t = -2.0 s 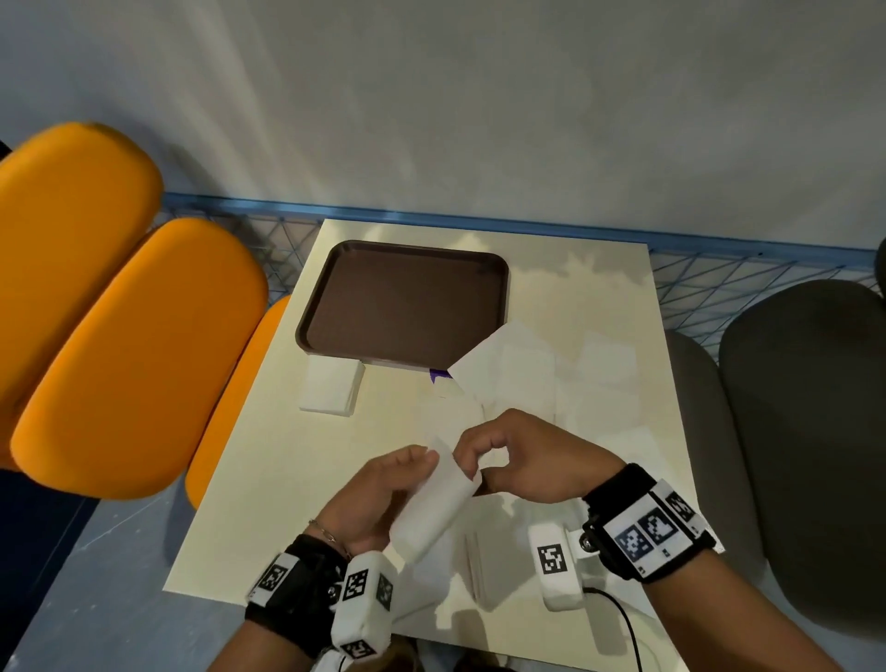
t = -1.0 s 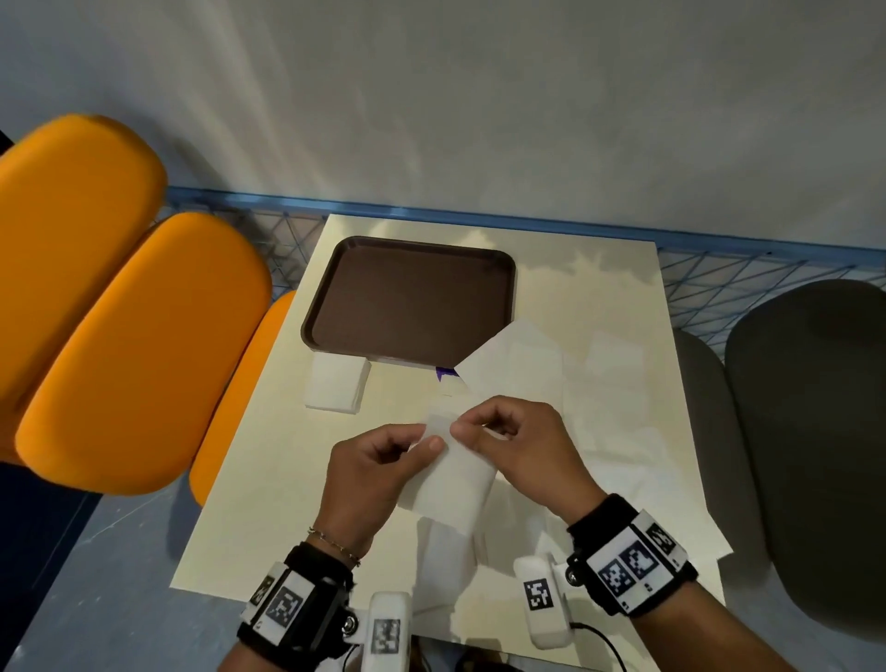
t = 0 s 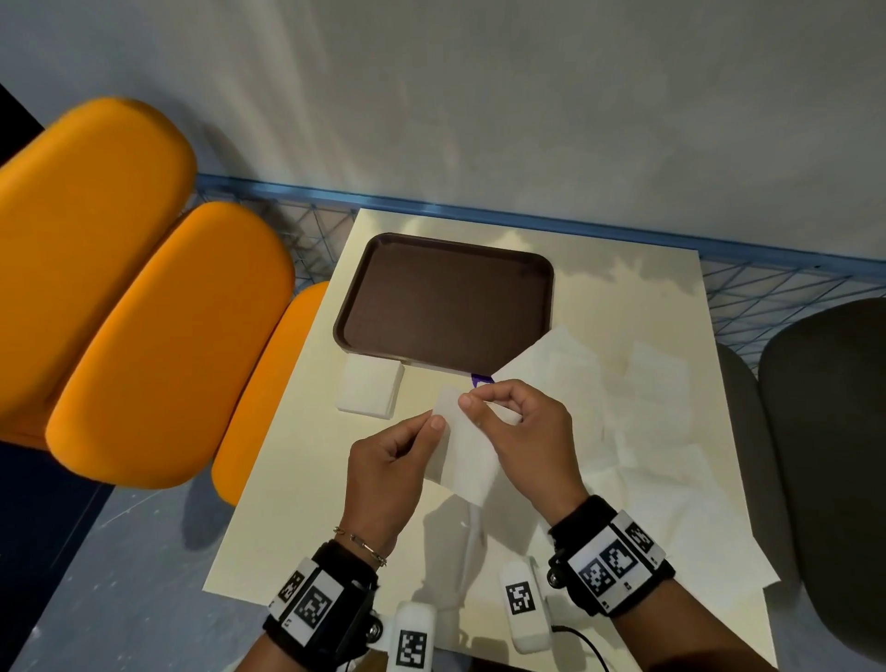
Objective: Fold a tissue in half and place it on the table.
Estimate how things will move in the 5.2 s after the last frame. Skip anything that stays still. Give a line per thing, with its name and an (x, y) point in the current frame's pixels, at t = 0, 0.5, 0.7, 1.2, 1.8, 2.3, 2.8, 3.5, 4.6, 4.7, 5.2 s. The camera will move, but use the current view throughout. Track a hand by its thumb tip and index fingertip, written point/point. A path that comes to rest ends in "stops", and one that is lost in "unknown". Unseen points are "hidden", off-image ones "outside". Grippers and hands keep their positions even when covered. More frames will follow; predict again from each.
white paper tissue: (465, 452) (452, 453) (447, 457) (421, 445) (402, 435) (389, 433) (366, 426) (370, 384) stops
left hand: (436, 420)/(440, 407) (418, 414)/(432, 412) (412, 411)/(428, 424) (384, 408)/(400, 414) (363, 406)/(380, 410) (347, 406)/(363, 415) (325, 404)/(341, 409) (352, 377)/(341, 370) (402, 422)/(393, 406) (425, 441)/(421, 427) (460, 498)/(461, 482)
right hand: (468, 398)/(475, 400) (449, 399)/(452, 395) (440, 405)/(447, 395) (450, 420)/(459, 393) (428, 404)/(438, 381) (414, 419)/(424, 395) (387, 451)/(396, 420) (390, 383)/(393, 383) (502, 450)/(532, 430) (509, 467)/(537, 449) (523, 470)/(533, 458)

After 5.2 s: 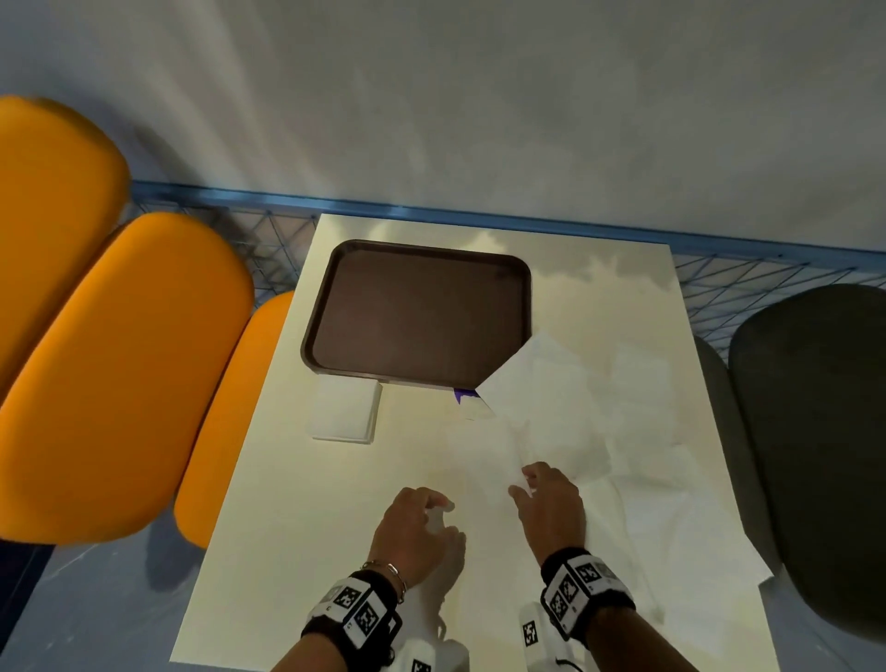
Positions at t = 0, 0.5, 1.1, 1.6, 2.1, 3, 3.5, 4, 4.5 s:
white paper tissue: (490, 468) (490, 468) (510, 522) (560, 600) (590, 637) (551, 499) (512, 478) (526, 470) (529, 489)
left hand: (452, 525)/(452, 507) (436, 542)/(430, 519) (507, 537)/(466, 414) (568, 563)/(556, 562) (626, 575)/(628, 566) (538, 481)/(529, 448) (487, 468)/(481, 439) (488, 474)/(486, 445) (500, 457)/(498, 440)
right hand: (514, 487)/(524, 473) (518, 500)/(522, 491) (530, 537)/(534, 524) (622, 598)/(604, 581) (673, 606)/(682, 639) (586, 473)/(592, 476) (537, 443)/(545, 445) (552, 429)/(558, 432) (549, 444)/(560, 443)

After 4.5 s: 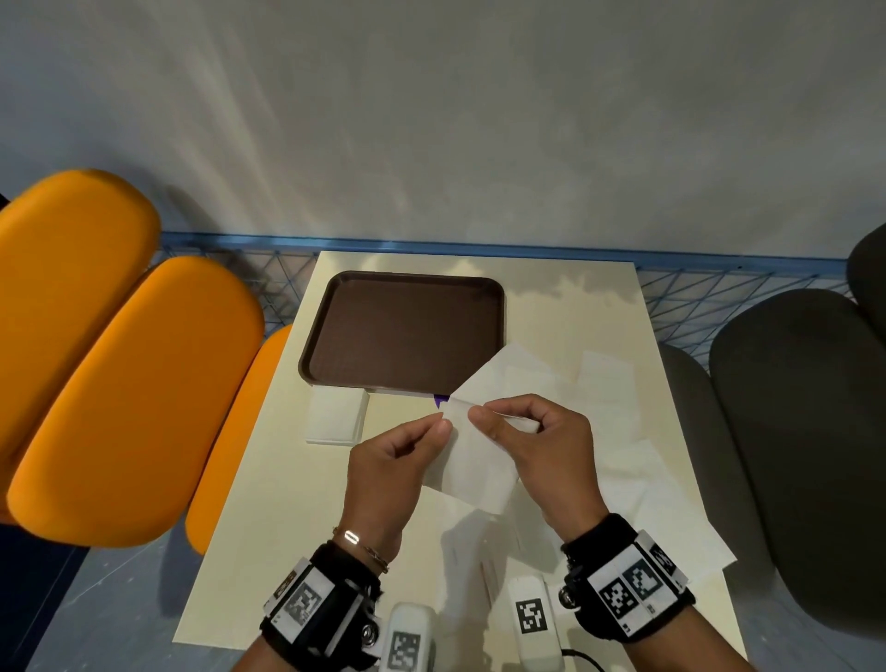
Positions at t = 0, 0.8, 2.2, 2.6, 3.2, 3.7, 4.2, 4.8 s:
white paper tissue: (475, 460) (476, 473) (436, 463) (389, 464) (323, 445) (336, 411) stops
left hand: (441, 425)/(441, 413) (438, 431)/(452, 452) (396, 435)/(413, 444) (349, 444)/(366, 453) (294, 433)/(304, 450) (314, 417)/(311, 415) (315, 427)/(309, 421) (382, 465)/(375, 451)
right hand: (477, 410)/(489, 411) (466, 416)/(479, 420) (460, 469)/(468, 432) (409, 496)/(414, 459) (342, 435)/(351, 439) (348, 420)/(357, 418) (347, 420)/(360, 421) (473, 482)/(509, 455)

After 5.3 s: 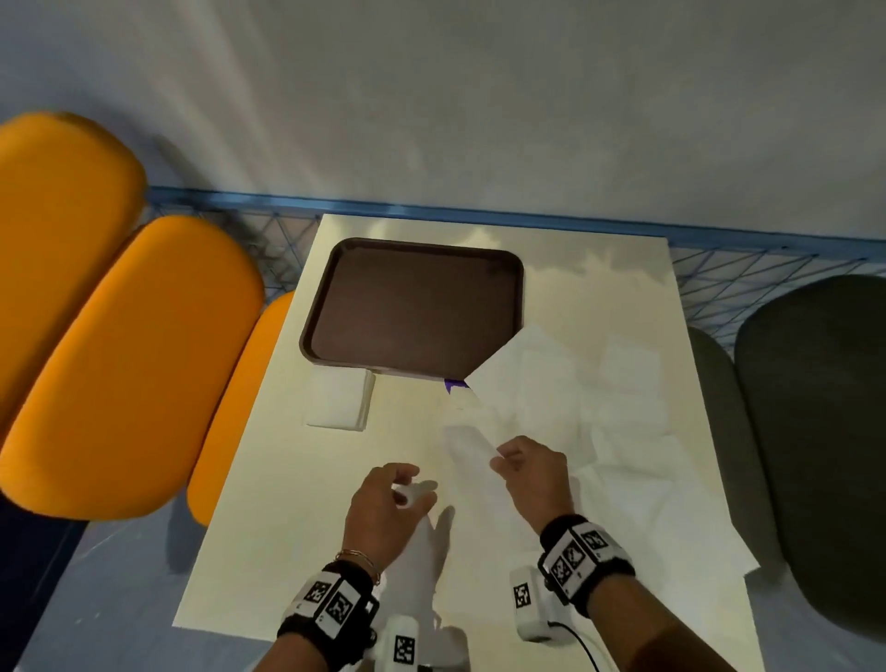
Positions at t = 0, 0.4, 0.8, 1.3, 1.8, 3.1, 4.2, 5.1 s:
white paper tissue: (480, 467) (477, 512) (488, 569) (481, 571) (451, 493) (411, 456) (422, 465) (412, 483)
left hand: (435, 495)/(420, 470) (470, 461)/(459, 468) (481, 511)/(480, 515) (470, 530)/(455, 529) (422, 468)/(417, 448) (375, 428)/(371, 390) (383, 419)/(394, 410) (381, 421)/(392, 422)
right hand: (496, 463)/(497, 463) (497, 508)/(498, 483) (545, 548)/(537, 553) (511, 546)/(524, 544) (457, 438)/(462, 441) (415, 410)/(420, 405) (432, 418)/(441, 398) (432, 454)/(448, 418)

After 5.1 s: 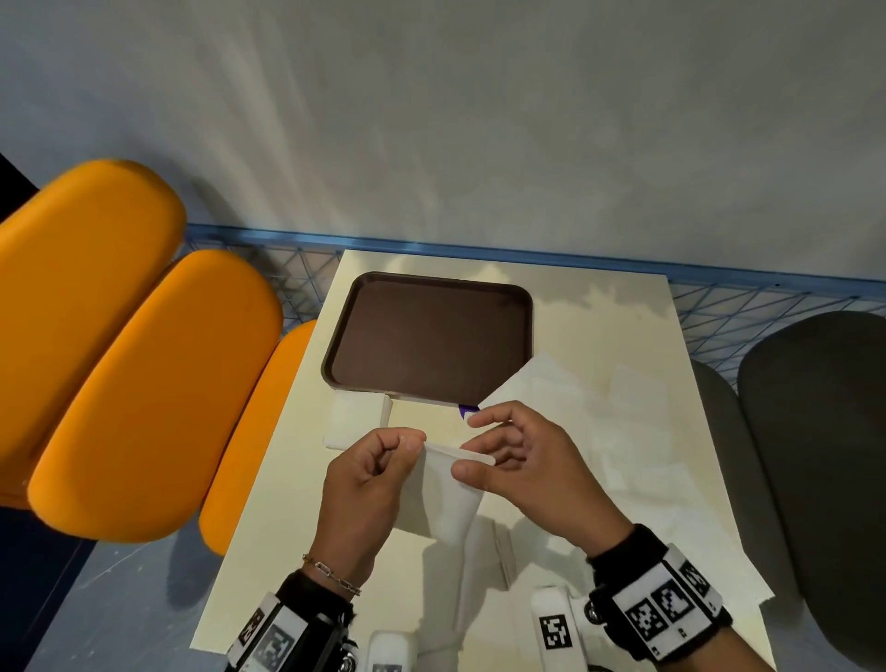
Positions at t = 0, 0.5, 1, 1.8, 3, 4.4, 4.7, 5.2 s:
white paper tissue: (440, 493) (430, 498) (404, 495) (351, 464) (358, 421) stops
white paper tissue: hidden hidden hidden hidden hidden (490, 485) (502, 531) (522, 586)
left hand: (411, 436)/(421, 437) (396, 443)/(407, 444) (369, 447)/(379, 451) (326, 431)/(322, 430) (347, 430)/(329, 422) (510, 469)/(476, 385) (508, 482)/(497, 494) (531, 514)/(534, 513)
right hand: (459, 466)/(473, 434) (467, 446)/(474, 429) (428, 490)/(442, 446) (372, 460)/(381, 461) (433, 448)/(451, 438) (506, 482)/(509, 467) (558, 542)/(544, 512) (566, 555)/(563, 548)

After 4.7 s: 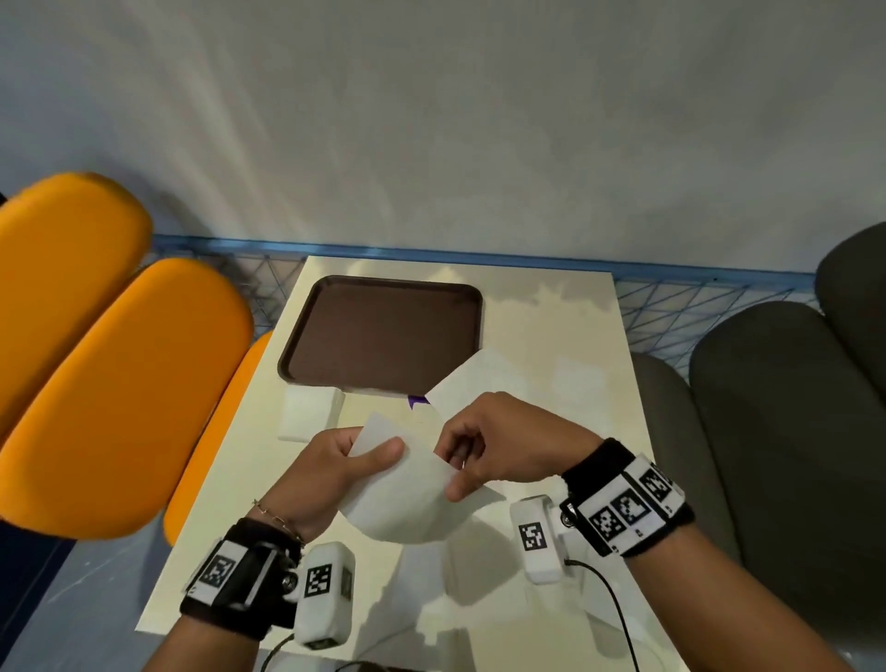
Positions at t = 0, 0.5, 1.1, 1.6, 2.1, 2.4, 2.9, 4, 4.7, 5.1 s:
white paper tissue: (401, 488) (415, 534) (418, 511) (420, 473) (418, 461) (416, 461) (409, 481) (412, 474) (412, 464) (417, 473)
left hand: (406, 442)/(405, 459) (427, 471)/(442, 476) (421, 467)/(415, 469) (385, 439)/(380, 417) (381, 434)/(376, 400) (379, 433)/(372, 403) (371, 442)/(376, 430) (369, 444)/(376, 436) (368, 445)/(375, 435) (374, 448)/(382, 440)
right hand: (451, 495)/(441, 470) (454, 505)/(446, 496) (442, 492)/(446, 466) (431, 433)/(443, 427) (423, 418)/(434, 414) (420, 417)/(432, 412) (438, 457)/(461, 458) (432, 478)/(443, 438) (444, 482)/(450, 472) (446, 474)/(445, 456)

